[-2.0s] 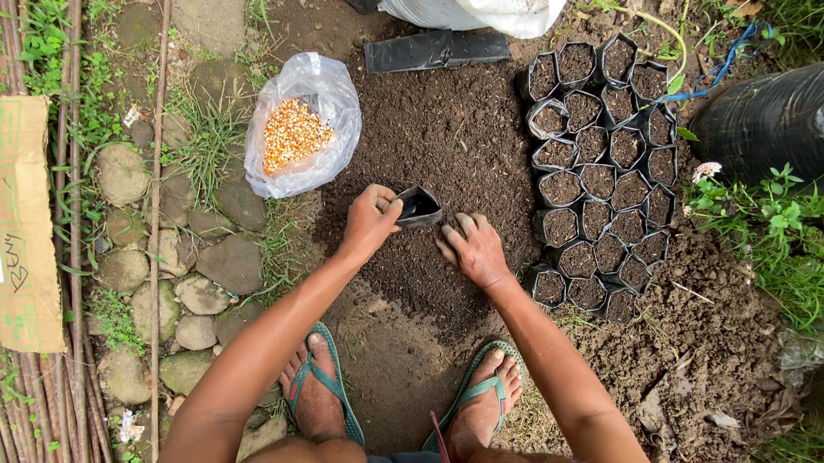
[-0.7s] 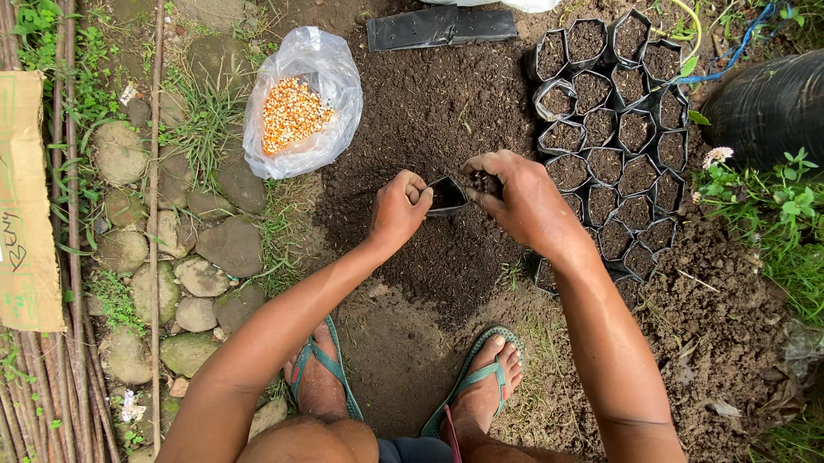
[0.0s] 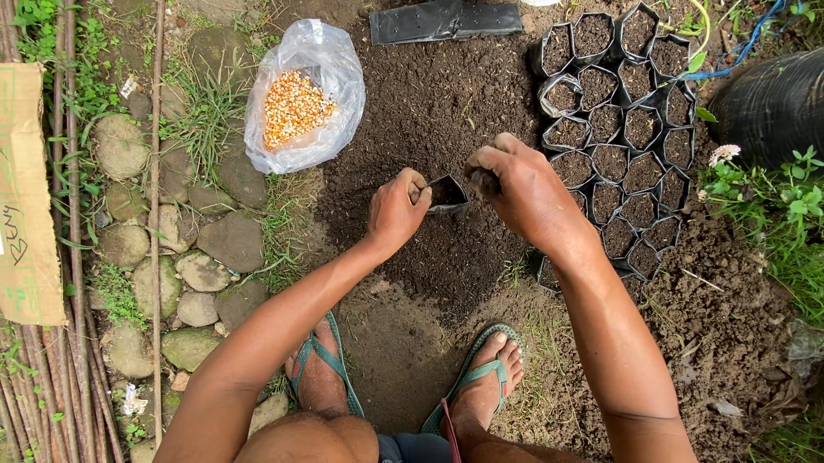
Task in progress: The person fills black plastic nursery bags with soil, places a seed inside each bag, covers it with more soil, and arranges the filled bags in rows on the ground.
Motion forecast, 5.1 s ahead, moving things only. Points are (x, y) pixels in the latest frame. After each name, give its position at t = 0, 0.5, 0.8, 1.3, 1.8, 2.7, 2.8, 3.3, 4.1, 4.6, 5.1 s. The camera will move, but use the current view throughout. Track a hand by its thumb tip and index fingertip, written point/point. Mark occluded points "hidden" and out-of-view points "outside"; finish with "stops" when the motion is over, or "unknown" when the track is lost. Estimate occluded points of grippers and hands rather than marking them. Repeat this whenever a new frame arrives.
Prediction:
left hand: (428, 194)/(423, 191) (430, 192)/(424, 191) (430, 194)/(426, 188) (429, 194)/(426, 186) (428, 191)/(423, 182) (424, 189)/(419, 182) (423, 189)/(419, 183) (427, 198)/(420, 187) (425, 210)/(414, 196) (421, 205)/(410, 197) (419, 203)/(410, 204)
right hand: (479, 183)/(473, 174) (474, 194)/(469, 181) (470, 186)/(464, 174) (456, 193)/(450, 186) (443, 197)/(455, 195) (443, 201)/(434, 191) (452, 213)/(446, 205) (478, 207)/(482, 184) (472, 211)/(474, 204) (475, 202)/(465, 178) (446, 202)/(442, 186)

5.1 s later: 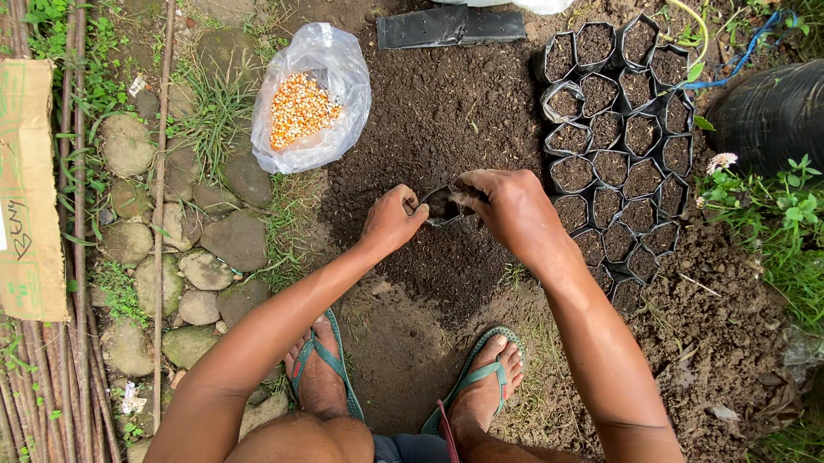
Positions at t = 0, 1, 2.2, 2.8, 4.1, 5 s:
left hand: (423, 206)/(414, 207) (420, 206)/(412, 205) (422, 215)/(418, 224) (413, 211)/(411, 219) (426, 217)/(428, 232) (421, 216)/(412, 216)
right hand: (452, 204)/(449, 188) (447, 200)/(444, 194) (486, 196)/(485, 180) (433, 246)/(444, 225) (457, 218)/(455, 207) (451, 215)/(453, 208)

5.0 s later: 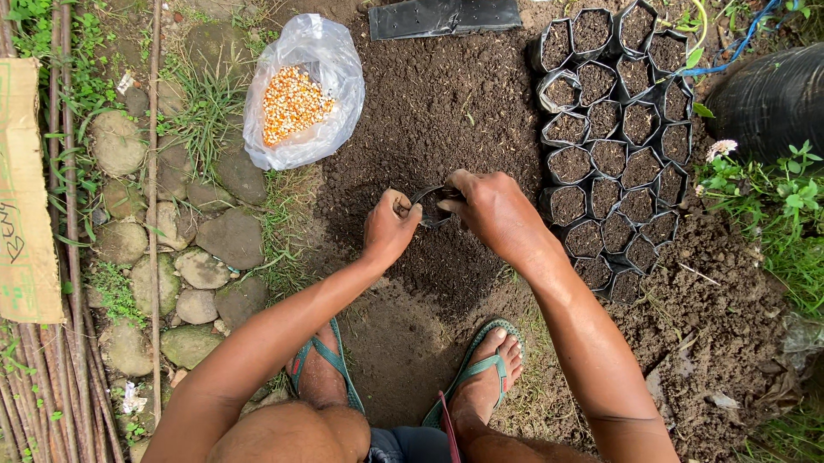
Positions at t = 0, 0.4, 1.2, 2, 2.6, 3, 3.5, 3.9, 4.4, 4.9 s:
left hand: (418, 210)/(408, 210) (413, 205)/(406, 210) (416, 204)/(408, 207) (421, 212)/(406, 216) (421, 215)/(412, 225) (418, 212)/(410, 217) (418, 209)/(410, 214) (416, 213)/(408, 216) (418, 205)/(412, 195) (417, 202)/(415, 194)
right hand: (447, 209)/(450, 201) (435, 206)/(432, 200) (425, 201)/(429, 197) (441, 163)/(442, 154) (451, 204)/(446, 197) (448, 202)/(441, 196) (445, 210)/(440, 203) (436, 203)/(442, 202) (442, 203)/(438, 199) (437, 204)/(438, 193)

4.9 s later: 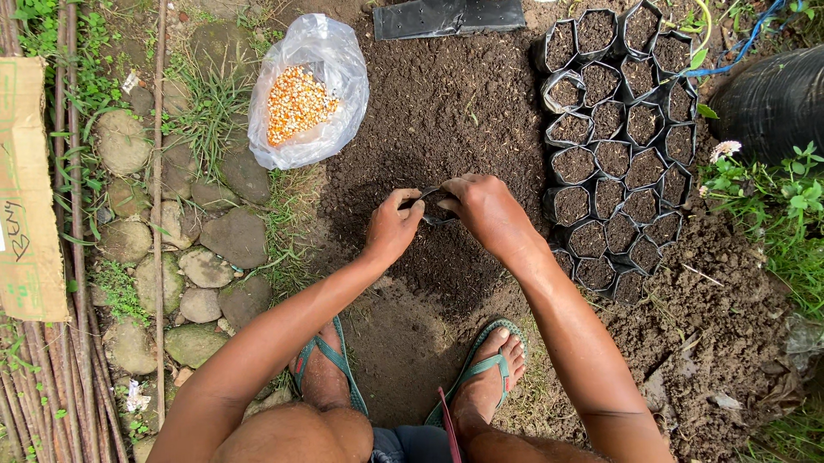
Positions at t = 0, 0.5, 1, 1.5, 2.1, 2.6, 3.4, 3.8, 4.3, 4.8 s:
left hand: (421, 205)/(418, 197) (419, 204)/(417, 197) (419, 203)/(418, 197) (417, 207)/(414, 200) (417, 205)/(413, 198) (417, 203)/(412, 195) (429, 220)/(425, 230) (432, 230)/(427, 233) (428, 220)/(423, 229) (426, 219)/(424, 226)
right hand: (441, 207)/(441, 197) (431, 211)/(450, 209) (455, 213)/(450, 209) (437, 207)/(444, 205) (483, 208)/(484, 194) (451, 250)/(450, 241) (444, 209)/(442, 202) (466, 195)/(463, 172) (468, 198)/(468, 190) (449, 209)/(444, 202)

